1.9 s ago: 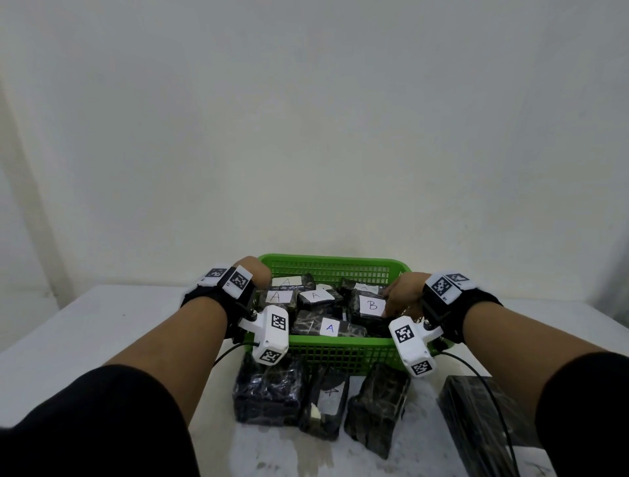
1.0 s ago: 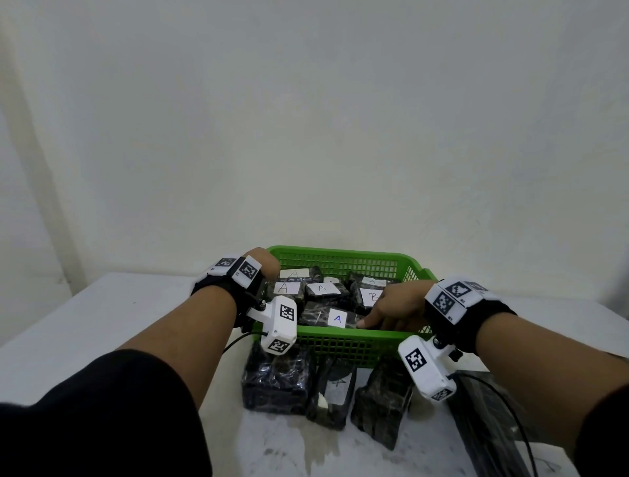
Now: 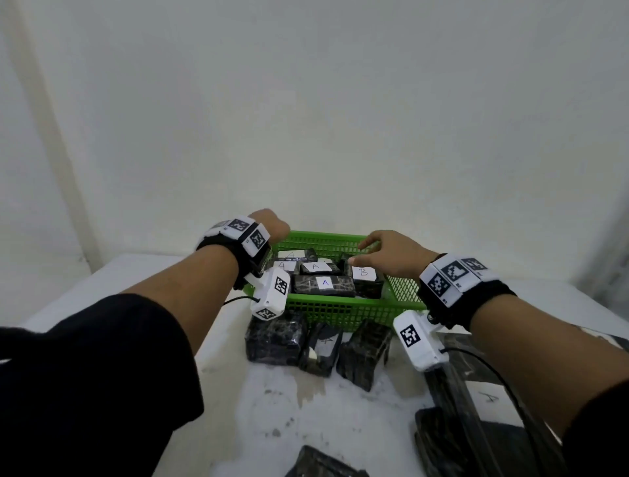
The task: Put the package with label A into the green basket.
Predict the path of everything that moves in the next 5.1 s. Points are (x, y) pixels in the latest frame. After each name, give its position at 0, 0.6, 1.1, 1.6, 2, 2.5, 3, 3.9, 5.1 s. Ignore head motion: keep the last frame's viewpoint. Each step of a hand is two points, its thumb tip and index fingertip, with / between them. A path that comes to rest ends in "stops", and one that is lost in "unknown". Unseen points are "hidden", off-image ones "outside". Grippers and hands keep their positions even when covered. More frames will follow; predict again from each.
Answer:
square black wrapped package labeled A: (275, 339) (275, 339) (286, 334) (286, 337) (310, 313) (308, 313) (312, 323) (320, 326) (318, 323)
left hand: (277, 230)/(273, 233) (283, 294)/(280, 255) (266, 362)/(267, 321) (269, 364)/(265, 319) (297, 323)/(298, 297) (295, 318)/(297, 301) (303, 335)/(306, 309) (303, 330)/(304, 304) (298, 332)/(299, 299)
right hand: (346, 259)/(359, 251) (291, 340)/(308, 279) (289, 384)/(295, 340) (292, 371)/(298, 309) (309, 320)/(317, 293) (309, 319)/(318, 291) (316, 334)/(330, 294) (326, 321)/(330, 304) (319, 338)/(330, 296)

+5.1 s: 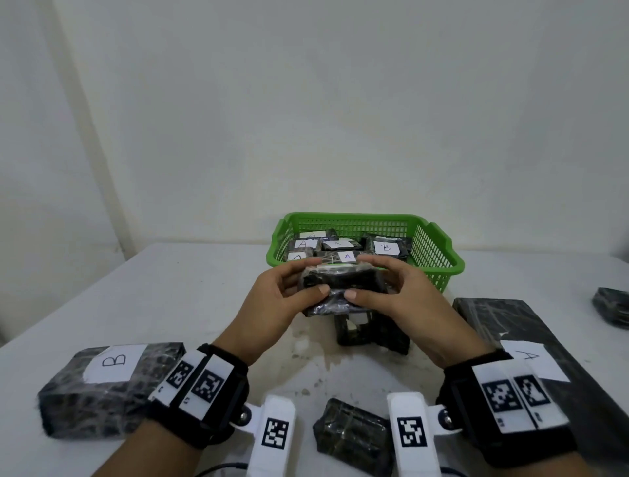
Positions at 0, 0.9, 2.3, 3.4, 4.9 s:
square black wrapped package labeled A: (342, 288) (341, 292) (337, 288) (334, 283) (416, 236)
left hand: (323, 292)/(322, 262) (328, 287)/(334, 274) (327, 289)/(335, 272) (335, 291)/(319, 247) (296, 226)/(272, 216)
right hand: (344, 295)/(354, 258) (348, 285)/(355, 266) (350, 289)/(339, 274) (345, 285)/(345, 268) (433, 229)/(433, 237)

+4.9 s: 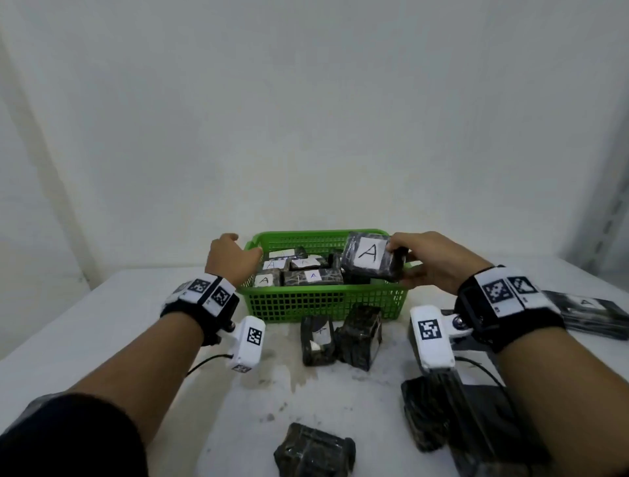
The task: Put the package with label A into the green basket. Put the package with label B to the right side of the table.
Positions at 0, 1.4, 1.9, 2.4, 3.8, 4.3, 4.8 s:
square black wrapped package labeled A: (371, 256) (363, 279) stops
large black wrapped package labeled B: (60, 419) (60, 419) (60, 419) hidden (106, 416) (201, 341) (291, 304)
left hand: (260, 251)/(238, 241) (249, 264)/(250, 274) (248, 265)/(248, 271) (249, 268)/(250, 273) outside/(52, 403) (160, 361)/(178, 334) (262, 311)/(272, 294)
right hand: (386, 249)/(387, 256) (359, 276)/(381, 273) (362, 279)/(384, 275) (360, 254)/(378, 236) (81, 470)/(122, 370) (175, 342)/(214, 303) (284, 305)/(308, 278)

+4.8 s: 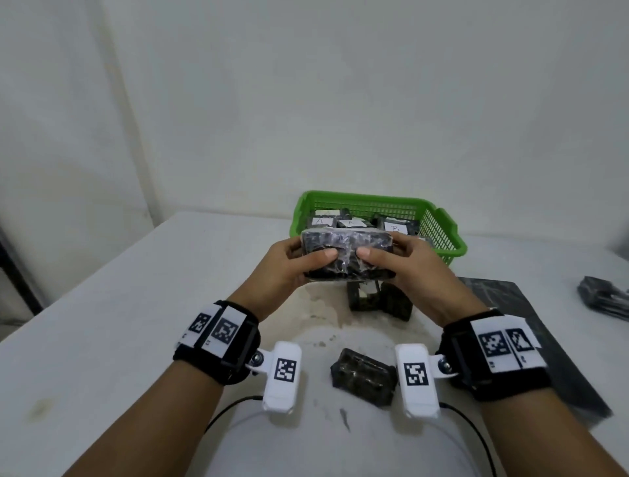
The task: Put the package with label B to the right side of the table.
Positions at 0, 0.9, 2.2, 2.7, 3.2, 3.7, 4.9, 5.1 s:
large black wrapped package labeled B: (347, 254) (346, 259) (351, 270) (354, 272) (353, 271) (353, 263) (359, 256) (362, 262)
left hand: (331, 253)/(335, 242) (334, 266)/(330, 239) (339, 277)/(333, 243) (338, 261)/(338, 244) (339, 271)/(338, 245) (340, 292)/(339, 242) (339, 285)/(333, 247) (353, 284)/(344, 251)
right hand: (357, 248)/(367, 232) (366, 279)/(378, 239) (363, 271)/(366, 246) (369, 269)/(368, 247) (367, 272)/(373, 239) (369, 265)/(375, 250) (384, 242)/(369, 240) (382, 255)/(361, 256)

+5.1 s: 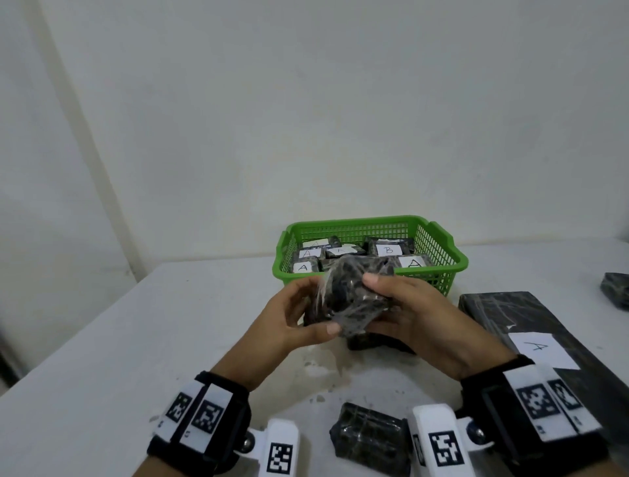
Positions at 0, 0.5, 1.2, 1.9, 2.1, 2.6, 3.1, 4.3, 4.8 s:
large black wrapped package labeled B: (352, 293) (351, 295) (335, 292) (336, 284) (337, 288) (347, 292) (326, 287) outside outside
left hand: (340, 322)/(329, 283) (336, 308)/(326, 272) (333, 320)/(313, 260) (334, 317)/(309, 255) (340, 322)/(315, 261) (330, 304)/(336, 284) (312, 276)/(327, 281) outside outside
right hand: (368, 283)/(348, 287) (341, 307)/(346, 274) (341, 300)/(348, 260) (363, 269)/(340, 283) (356, 276)/(341, 292) (346, 299)/(338, 288) (346, 301)/(337, 278) outside outside

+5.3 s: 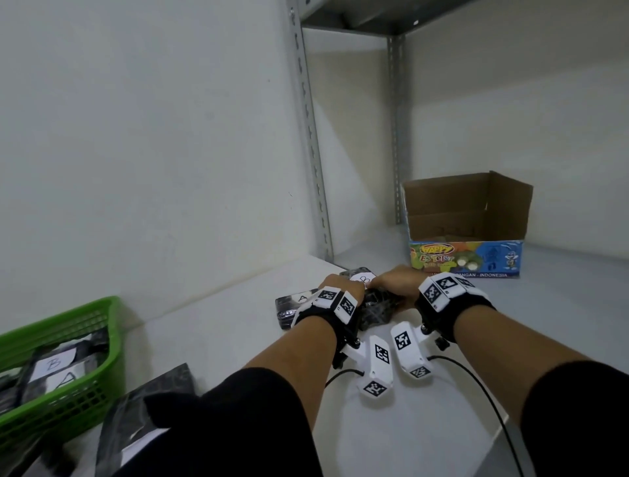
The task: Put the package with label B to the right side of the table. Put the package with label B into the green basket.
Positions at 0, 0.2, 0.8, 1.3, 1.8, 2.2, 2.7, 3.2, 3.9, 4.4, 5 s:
left hand: (355, 293)/(351, 287) (355, 290)/(347, 288) (278, 263)/(255, 270) outside outside outside outside outside outside outside outside
right hand: (362, 288)/(375, 292) (365, 289)/(377, 293) (284, 264)/(308, 232) outside outside outside outside outside outside outside outside

